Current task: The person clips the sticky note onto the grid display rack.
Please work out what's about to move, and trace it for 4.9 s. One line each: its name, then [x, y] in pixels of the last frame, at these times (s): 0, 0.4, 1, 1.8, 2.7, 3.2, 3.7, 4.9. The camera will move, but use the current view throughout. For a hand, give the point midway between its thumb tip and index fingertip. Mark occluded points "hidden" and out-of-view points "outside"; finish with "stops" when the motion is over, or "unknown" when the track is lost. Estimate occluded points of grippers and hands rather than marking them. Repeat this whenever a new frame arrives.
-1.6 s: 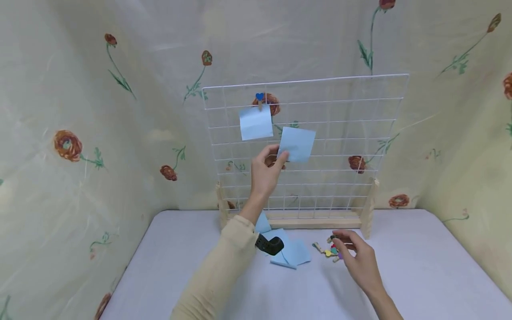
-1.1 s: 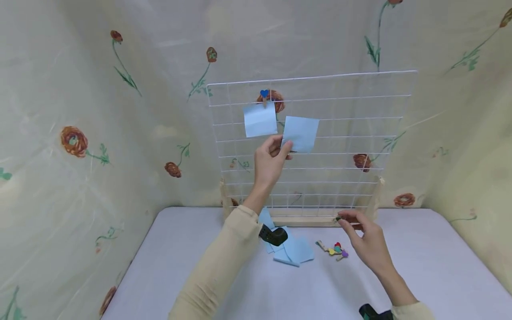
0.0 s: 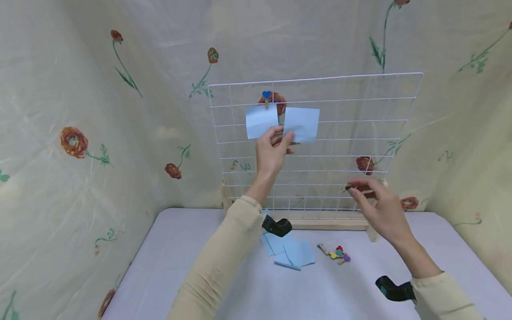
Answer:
dark green heart clothespin: [346, 188] [346, 182] [343, 166] [338, 142] [334, 116] [327, 108] [319, 99] [313, 98]
right hand: [354, 187] [353, 181] [351, 166] [347, 143] [343, 117] [335, 109] [327, 100] [320, 98]

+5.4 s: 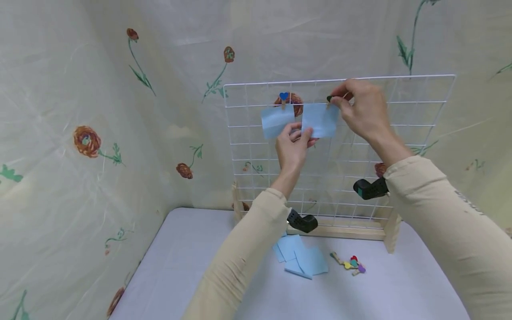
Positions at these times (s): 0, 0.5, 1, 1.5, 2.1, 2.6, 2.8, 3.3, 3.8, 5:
left hand: [315, 128] [315, 129] [315, 129] [315, 129] [314, 130] [314, 132] [314, 133] [314, 134] [314, 135] [310, 151]
right hand: [337, 101] [336, 102] [336, 102] [335, 101] [339, 100] [344, 118] [348, 126] [356, 145] [358, 157] [364, 184]

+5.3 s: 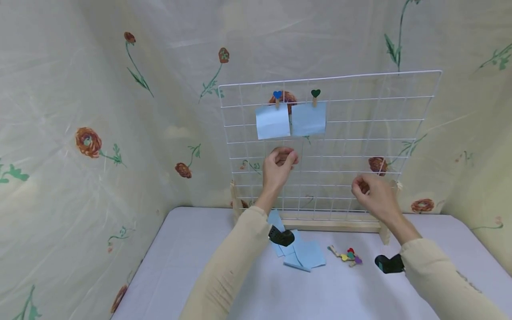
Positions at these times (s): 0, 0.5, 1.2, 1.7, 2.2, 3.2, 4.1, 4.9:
left hand: [302, 153] [298, 166] [300, 190] [305, 211] [305, 227] [306, 245] [305, 241] [307, 246]
right hand: [356, 185] [353, 197] [352, 214] [353, 226] [360, 239] [364, 248] stops

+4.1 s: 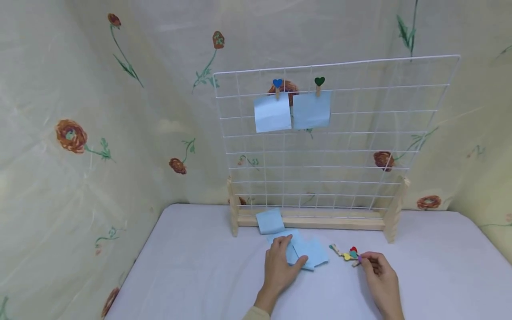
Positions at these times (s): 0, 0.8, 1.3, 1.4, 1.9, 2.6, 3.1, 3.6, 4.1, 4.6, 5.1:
light blue sticky note: [313, 253] [312, 253] [312, 256] [311, 255] [305, 243] [300, 238] stops
left hand: [306, 240] [308, 246] [305, 248] [305, 247] [300, 242] [296, 239] stops

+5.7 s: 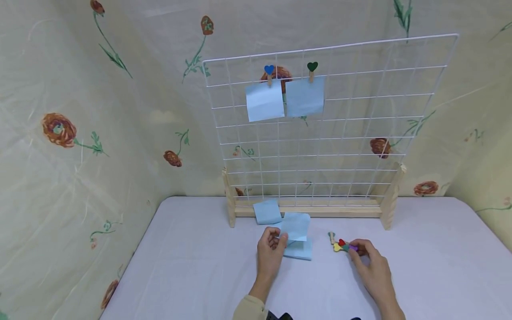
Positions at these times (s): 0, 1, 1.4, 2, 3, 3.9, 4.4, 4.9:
light blue sticky note: [295, 227] [295, 224] [290, 211] [302, 191] [318, 161] [326, 149] [330, 142] [331, 138]
left hand: [293, 229] [294, 226] [291, 216] [301, 196] [314, 171] [321, 159] [324, 153] [327, 148]

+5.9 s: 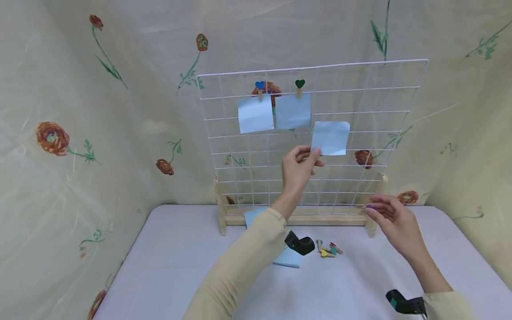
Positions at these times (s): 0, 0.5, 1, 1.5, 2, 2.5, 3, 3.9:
light blue sticky note: [330, 138] [335, 131] [336, 124] [338, 120] [339, 117] [338, 112] [340, 109] [342, 109]
purple heart clothespin: [370, 206] [369, 188] [369, 173] [375, 146] [371, 127] [369, 111] [365, 102] [360, 89]
left hand: [324, 149] [328, 144] [328, 137] [330, 134] [332, 131] [332, 127] stops
right hand: [369, 203] [369, 187] [373, 172] [379, 145] [378, 125] [377, 111] [376, 106] [372, 94]

